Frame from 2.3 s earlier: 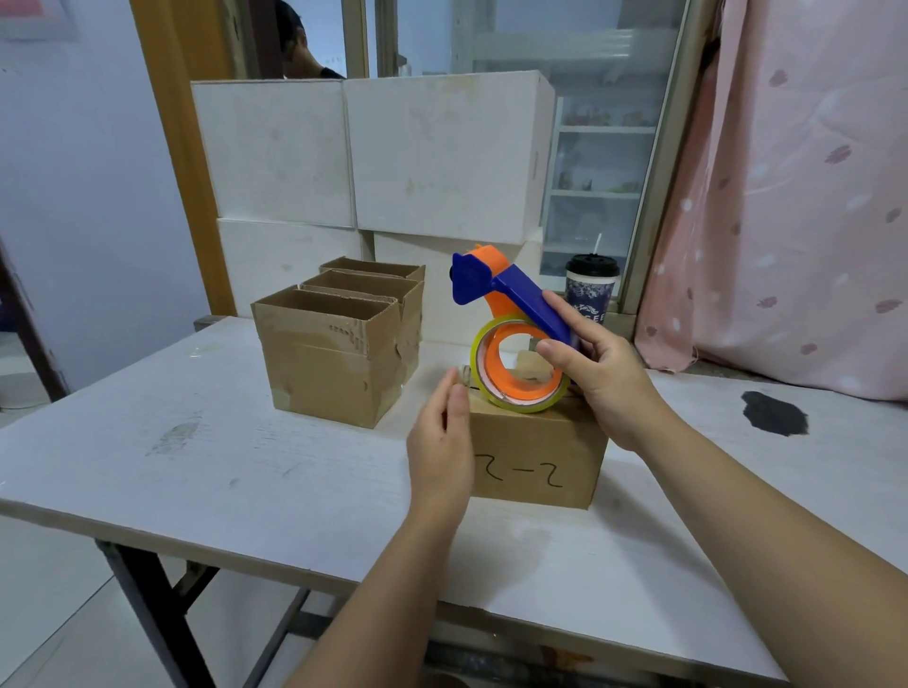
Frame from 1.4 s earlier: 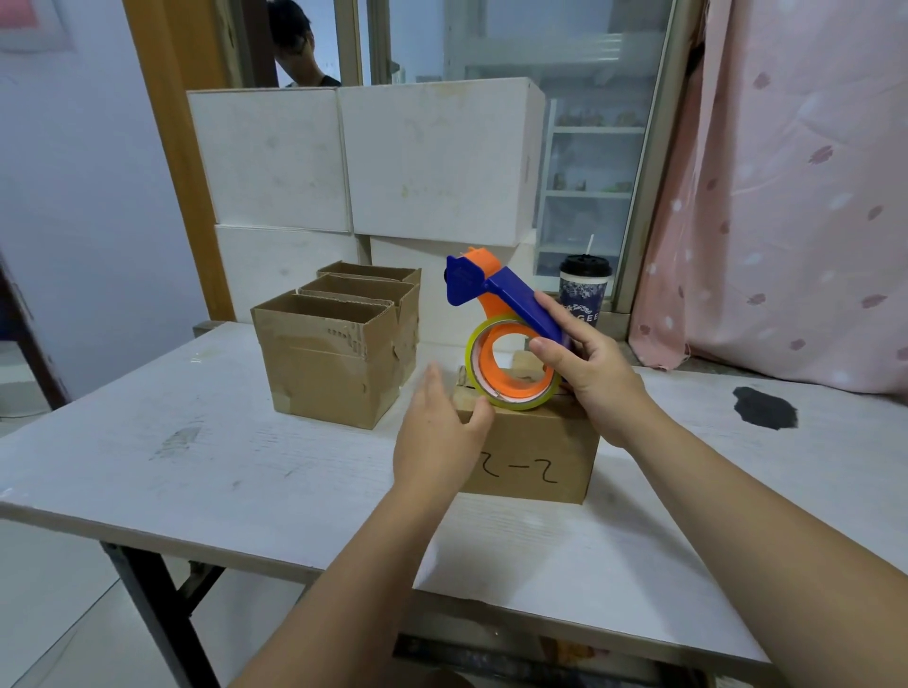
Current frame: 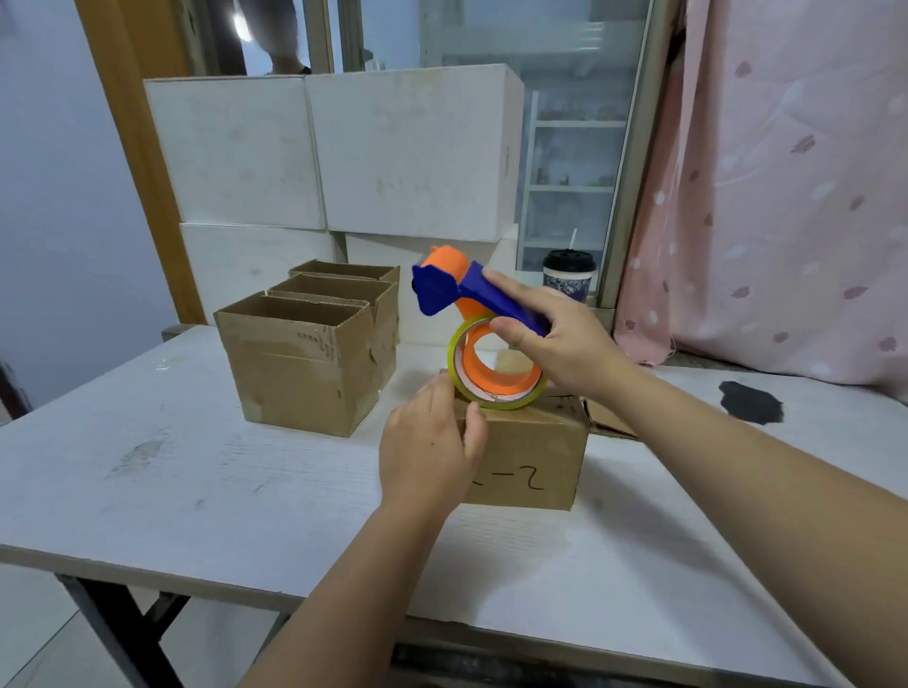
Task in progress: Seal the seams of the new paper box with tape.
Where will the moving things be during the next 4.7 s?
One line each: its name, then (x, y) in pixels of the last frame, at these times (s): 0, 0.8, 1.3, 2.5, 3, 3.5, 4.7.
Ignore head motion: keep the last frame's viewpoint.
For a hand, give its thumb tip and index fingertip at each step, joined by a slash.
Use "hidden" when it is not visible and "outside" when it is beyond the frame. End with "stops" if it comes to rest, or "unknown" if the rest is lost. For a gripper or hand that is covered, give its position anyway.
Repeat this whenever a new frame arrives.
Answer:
blue and orange tape dispenser with tape roll: (487, 326) (531, 326) (532, 325) (575, 336) (604, 345) (622, 351) (630, 403)
left hand: (469, 398)/(461, 398) (469, 399)/(468, 372) (467, 401)/(466, 379) (470, 401)/(471, 367) (474, 399)/(474, 367) (476, 402)/(476, 375) (487, 399)/(494, 376)
right hand: (487, 316)/(485, 264) (545, 303)/(531, 260) (546, 303)/(527, 268) (577, 313)/(553, 278) (608, 323)/(580, 293) (632, 330)/(601, 300) (649, 392)/(632, 356)

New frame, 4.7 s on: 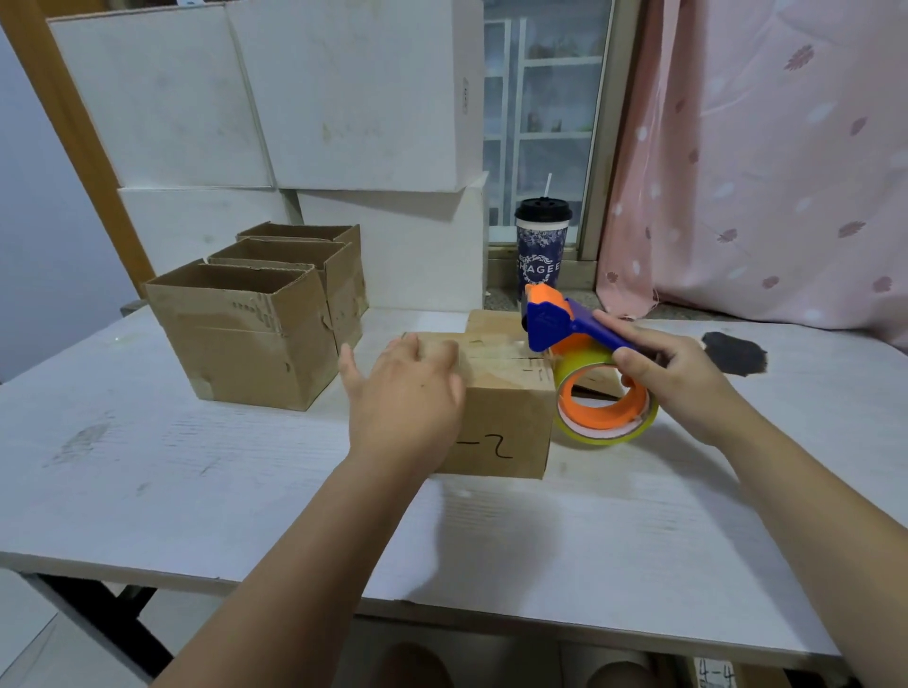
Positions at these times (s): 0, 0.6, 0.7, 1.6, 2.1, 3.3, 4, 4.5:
blue and orange tape dispenser with tape roll: (592, 363) (529, 367) (520, 369) (564, 374) (593, 386) (588, 367) (586, 392) (606, 474)
small closed cardboard box marked 2-2: (480, 404) (403, 401) (394, 403) (394, 405) (396, 408) (390, 399) (396, 400) (406, 398)
left hand: (435, 366)/(449, 340) (490, 390)/(449, 359) (478, 393)/(444, 362) (473, 395)/(454, 364) (473, 397)/(457, 357) (507, 408)/(489, 355) (516, 428)/(492, 386) (512, 446)/(498, 403)
right hand: (611, 350)/(594, 311) (541, 356)/(533, 313) (525, 375)/(521, 317) (574, 381)/(562, 320) (604, 401)/(576, 335) (547, 368)/(517, 345) (559, 379)/(566, 382) (596, 428)/(605, 467)

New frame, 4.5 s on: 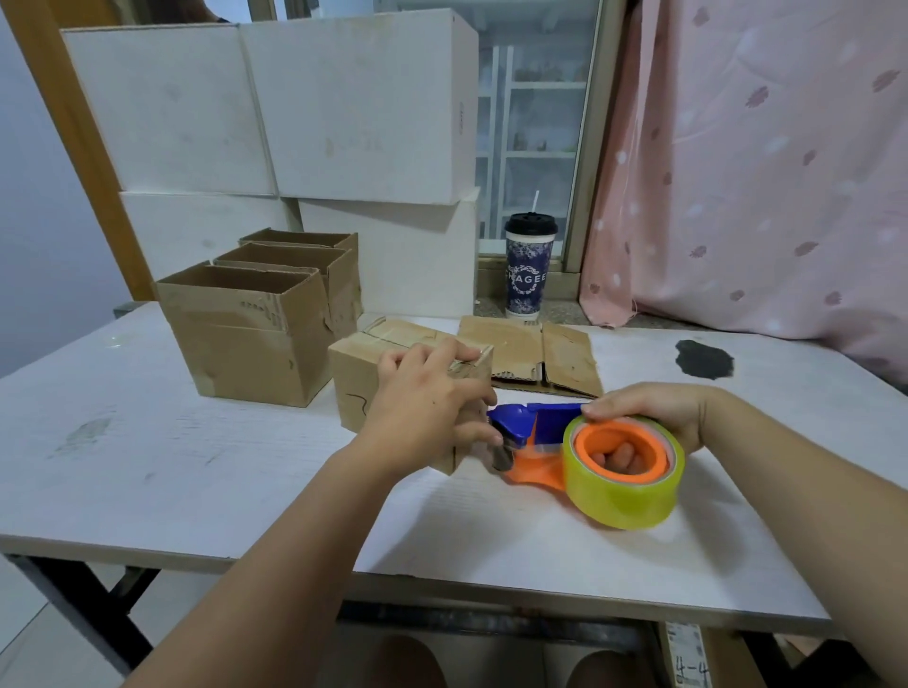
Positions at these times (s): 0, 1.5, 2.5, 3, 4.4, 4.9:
blue and orange tape dispenser with tape roll: (589, 460) (605, 406) (447, 299) (453, 303) (459, 310) (447, 315)
small closed cardboard box marked 2-2: (407, 390) (416, 394) (429, 385) stops
left hand: (504, 434)/(491, 397) (475, 358)/(487, 352) (409, 274)/(422, 290) (390, 318)/(398, 307) (386, 360)/(409, 369) (393, 364)/(394, 373)
right hand: (580, 417)/(588, 454) (633, 367)/(579, 390) (445, 282)/(435, 228) (450, 302)/(429, 242) (465, 302)/(440, 246) (447, 308)/(422, 256)

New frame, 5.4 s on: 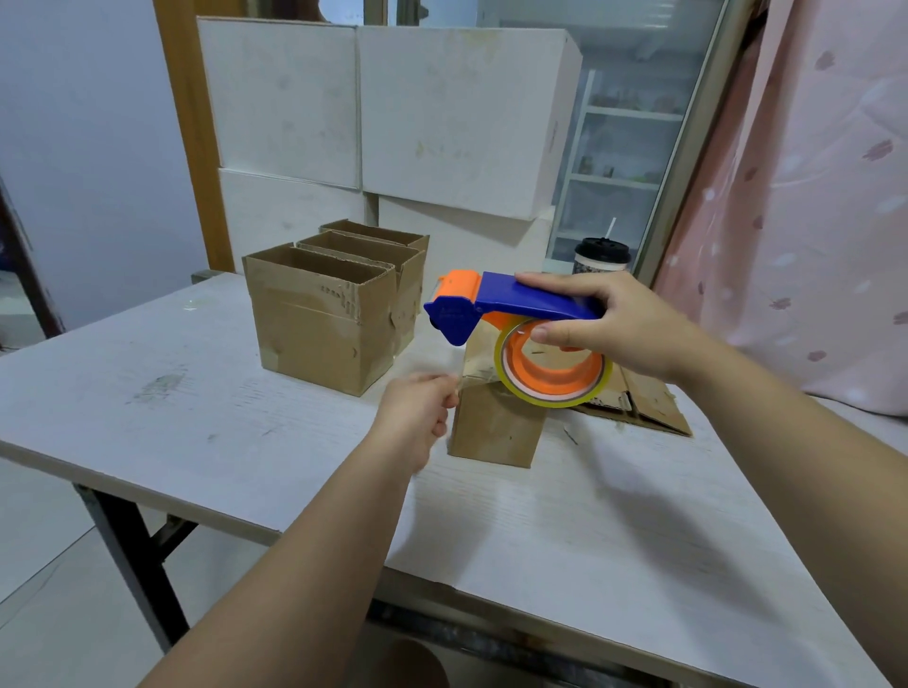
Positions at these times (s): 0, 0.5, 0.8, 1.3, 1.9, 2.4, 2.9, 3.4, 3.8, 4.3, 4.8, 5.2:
blue and orange tape dispenser with tape roll: (525, 333) (527, 332) (530, 328) (545, 312) (586, 336) (595, 341) (598, 361) (590, 374) (571, 379) (564, 383) (558, 383) (571, 375)
small closed cardboard box marked 2-2: (499, 400) (502, 401) (506, 400) (507, 396) (512, 386) (518, 384) (515, 385) (515, 381) (498, 381) (484, 382) stops
left hand: (452, 382)/(454, 384) (485, 394)/(457, 346) (490, 375)/(494, 346) (510, 390)/(495, 377) (488, 379)/(487, 375) (497, 379)/(490, 372) (490, 385)/(489, 375) (510, 405)/(496, 358) (519, 389)/(489, 374) (529, 385)/(506, 365) (519, 396)/(503, 369) (514, 392)/(512, 350)
right hand: (527, 327)/(510, 270) (530, 324)/(513, 270) (534, 317)/(523, 259) (562, 330)/(569, 258) (614, 346)/(578, 278) (628, 364)/(600, 295) (626, 378)/(604, 321) (608, 397)/(599, 338) (584, 407)/(578, 346) (571, 393)/(581, 331) (554, 391)/(564, 314) (579, 383)/(567, 307)

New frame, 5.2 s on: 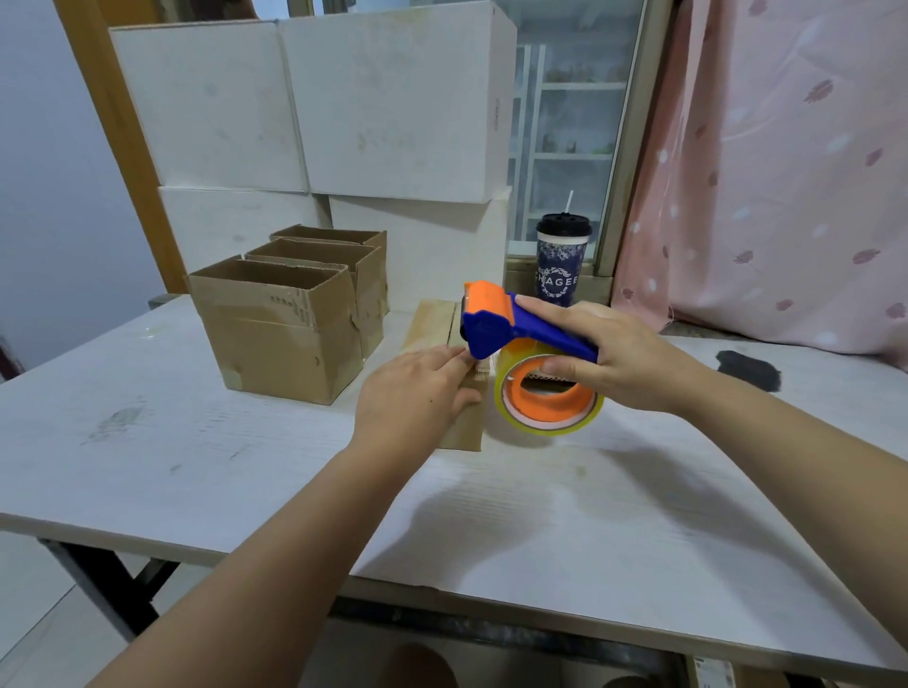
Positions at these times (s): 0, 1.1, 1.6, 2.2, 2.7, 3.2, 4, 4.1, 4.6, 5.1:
blue and orange tape dispenser with tape roll: (532, 356) (545, 380) (567, 368) (580, 390) (591, 391) (580, 384) (575, 369) (574, 365) (570, 375) (573, 469)
left hand: (481, 380)/(476, 337) (471, 365)/(473, 348) (474, 362)/(475, 339) (472, 364)/(472, 343) (471, 359)/(474, 337) (466, 374)/(471, 337) (485, 399)/(481, 355) (486, 400)/(482, 357) (487, 414)/(482, 375) (493, 440)/(473, 430)
right hand: (541, 363)/(520, 286) (555, 398)/(542, 318) (571, 394)/(568, 312) (588, 407)/(569, 335) (606, 397)/(569, 327) (607, 367)/(543, 324) (523, 357)/(501, 335) (524, 351)/(501, 333) (506, 349)/(537, 360) (547, 405)/(553, 456)

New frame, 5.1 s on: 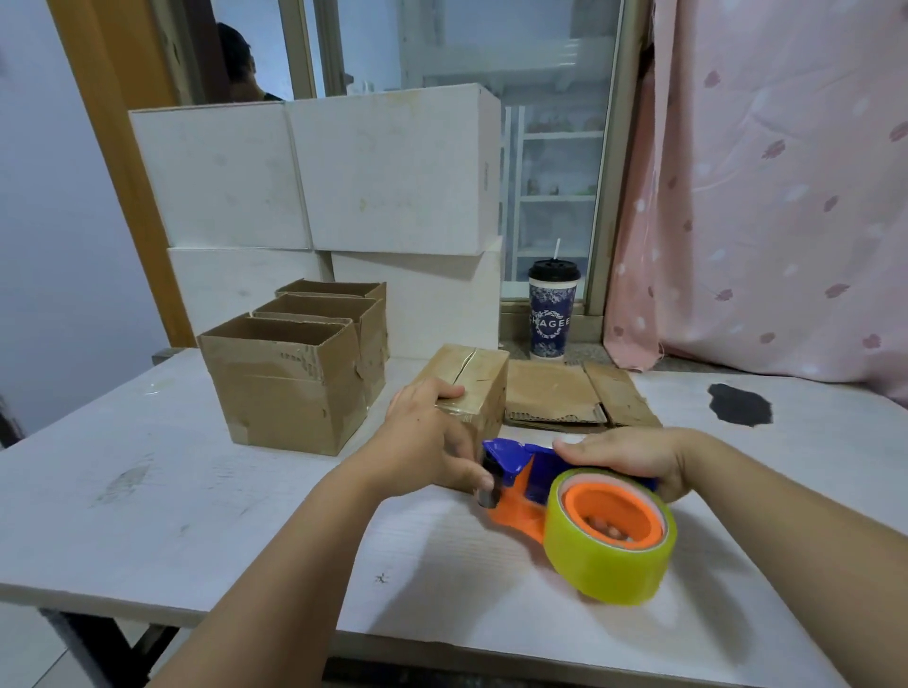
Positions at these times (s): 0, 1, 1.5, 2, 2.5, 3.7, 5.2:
blue and orange tape dispenser with tape roll: (579, 514) (599, 486) (592, 476) (601, 491) (596, 506) stops
small closed cardboard box marked 2-2: (457, 413) (462, 414) (446, 414) (441, 417) stops
left hand: (500, 487)/(479, 478) (489, 446)/(458, 475) (446, 433)/(468, 407) (435, 423)/(472, 370) (442, 405)/(466, 361) (370, 411)/(394, 389) (418, 405)/(433, 380)
right hand: (549, 450)/(558, 500) (582, 447)/(574, 509) (575, 444)/(580, 467) (572, 470)/(582, 455) (515, 408)/(470, 378) (468, 424)/(460, 382) (450, 417)/(470, 397)

